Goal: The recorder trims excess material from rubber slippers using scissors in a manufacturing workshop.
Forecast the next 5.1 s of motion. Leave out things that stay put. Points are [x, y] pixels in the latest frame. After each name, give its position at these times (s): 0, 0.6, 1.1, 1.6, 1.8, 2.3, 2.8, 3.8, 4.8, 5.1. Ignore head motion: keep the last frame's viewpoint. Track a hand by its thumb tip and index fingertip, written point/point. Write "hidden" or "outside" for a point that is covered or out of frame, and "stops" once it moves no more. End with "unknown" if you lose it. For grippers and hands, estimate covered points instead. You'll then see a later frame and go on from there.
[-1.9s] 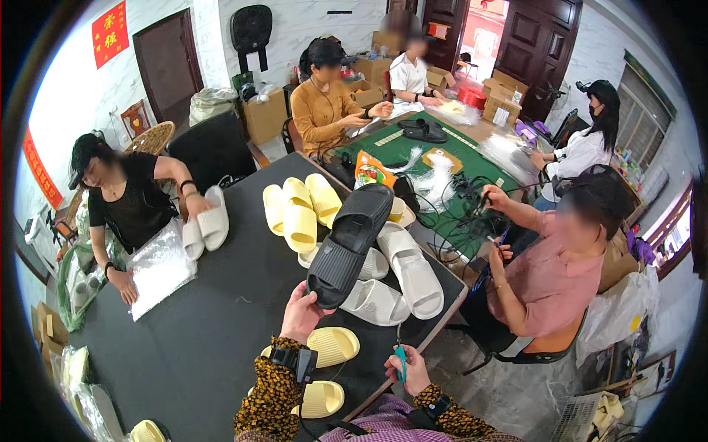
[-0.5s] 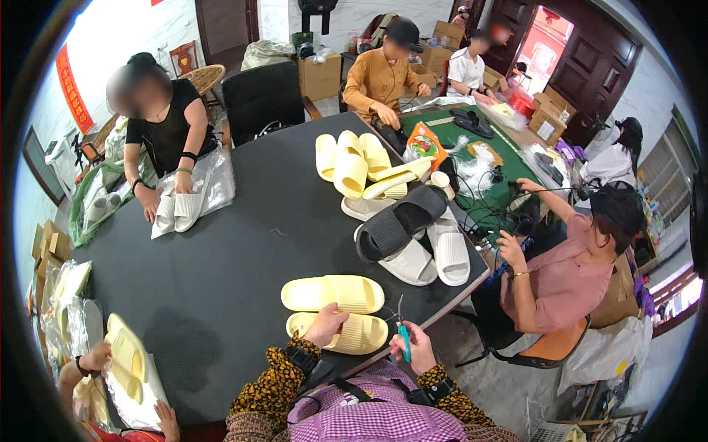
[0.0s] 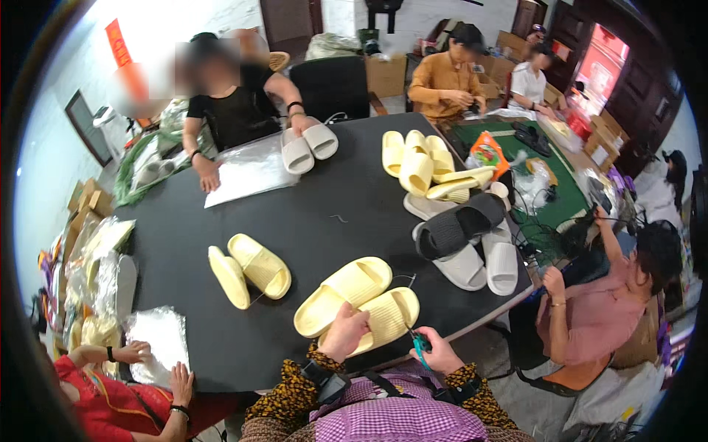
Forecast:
teal-handled scissors: [418, 344] [407, 344] [402, 335] [398, 326] [397, 324] [401, 326] [440, 328] [432, 330] [417, 335] [394, 345]
pair of yellow slippers: [358, 309] [347, 318] [345, 319] [347, 318] [348, 319] [350, 319] [378, 262] [447, 195] stops
pair of yellow slippers: [248, 271] [248, 271] [248, 271] [248, 271] [248, 271] [248, 271] [248, 271] [248, 273] [321, 288] [320, 289]
thin plastic string: [256, 298] [256, 298] [256, 298] [256, 298] [256, 298] hidden hidden hidden [339, 306] [352, 316]
left hand: [367, 313]/[364, 304] [357, 327]/[355, 313] [351, 331]/[351, 313] [362, 338]/[364, 323] [364, 340]/[366, 326] [361, 337]/[361, 327] [388, 263]/[390, 260] [273, 280]/[258, 259] [342, 301]/[340, 294] [346, 329]/[345, 322]
right hand: [410, 352]/[418, 331] [400, 352]/[406, 334] [396, 344]/[401, 328] [392, 335]/[401, 318] [393, 334]/[402, 318] [395, 332]/[404, 318] [432, 333]/[440, 324] [425, 334]/[431, 321] [411, 342]/[416, 325] [389, 354]/[389, 337]

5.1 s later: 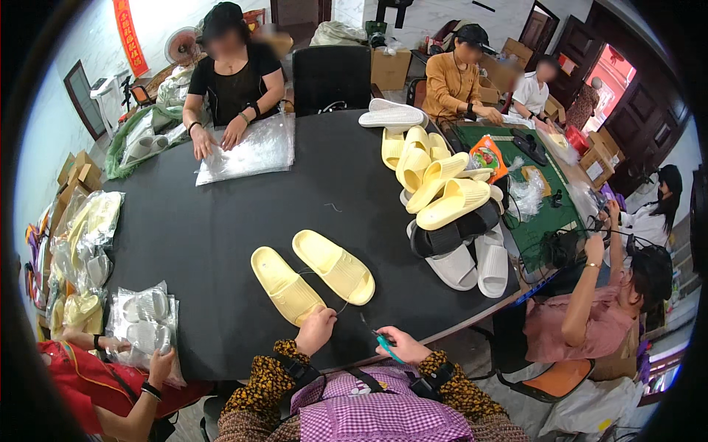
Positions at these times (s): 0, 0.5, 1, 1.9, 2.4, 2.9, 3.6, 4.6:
teal-handled scissors: [382, 340] [359, 338] [354, 335] [379, 332] [366, 336] [385, 338] [389, 336] [382, 334]
pair of yellow slippers: [312, 277] [312, 277] [312, 277] [312, 277] [312, 277] [309, 279] [321, 289] [325, 304]
thin plastic string: [342, 308] [332, 319] [327, 321] [220, 377] hidden hidden hidden hidden
left hand: [333, 321]/[333, 314] [331, 326]/[330, 323] [328, 326]/[327, 324] [201, 386]/[205, 387] [228, 409]/[225, 406] [274, 297]/[268, 286] [326, 296]/[326, 287] [335, 321]/[330, 299]
right hand: [376, 350]/[377, 332] [354, 346]/[353, 336] [350, 342]/[348, 334] [374, 342]/[376, 329] [362, 347]/[363, 333] [380, 348]/[383, 330] [384, 346]/[390, 325] [378, 340]/[385, 325]

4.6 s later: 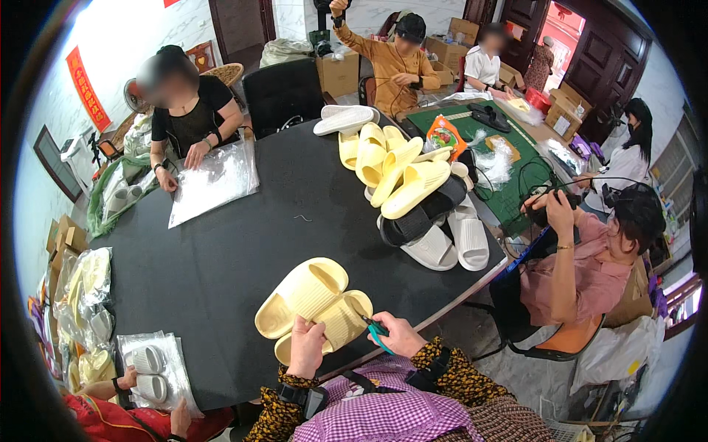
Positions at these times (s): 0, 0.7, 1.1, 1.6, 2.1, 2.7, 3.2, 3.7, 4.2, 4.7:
teal-handled scissors: [373, 328] [372, 314] [388, 297] [424, 291] [437, 298] [414, 298] [407, 313] [410, 307] [401, 310] [408, 318]
pair of yellow slippers: [314, 311] [321, 314] [326, 313] [346, 300] [363, 313] [353, 313] [350, 319] [345, 294] [330, 258] [347, 194]
left hand: [323, 324]/[315, 304] [337, 329]/[337, 317] [336, 324]/[337, 314] [330, 327]/[335, 311] [325, 339]/[330, 320] [305, 324]/[291, 305] [307, 320]/[292, 303] [319, 301]/[326, 300] [326, 258]/[328, 250] [340, 182]/[345, 179]
right hand: [370, 335]/[375, 319] [368, 321]/[374, 304] [377, 308]/[389, 288] [413, 298]/[422, 280] [429, 307]/[435, 290] [406, 307]/[411, 291] [401, 323]/[404, 312] [400, 313]/[404, 300] [393, 313]/[396, 303] [401, 319]/[404, 313]

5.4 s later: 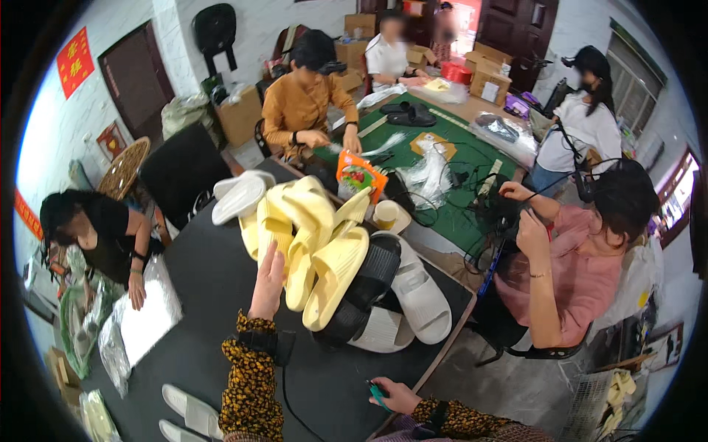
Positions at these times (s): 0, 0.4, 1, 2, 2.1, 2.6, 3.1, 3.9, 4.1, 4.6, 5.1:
teal-handled scissors: [376, 392] [345, 382] [335, 406] [331, 399] stops
pair of yellow slippers: [301, 210] [328, 178] [328, 178] [328, 178] hidden hidden hidden hidden hidden hidden hidden
left hand: [276, 254]/[275, 244] [242, 365]/[249, 357] outside/[225, 439] outside outside outside outside outside outside outside outside
right hand: [370, 399]/[372, 382] [353, 388]/[348, 372] [341, 407]/[335, 391] [425, 413]/[421, 413] [447, 411]/[445, 410] [468, 435]/[468, 426] [394, 399]/[394, 390] [384, 393]/[383, 385] [386, 391]/[385, 382] [388, 390]/[385, 382] [387, 408]/[381, 403]

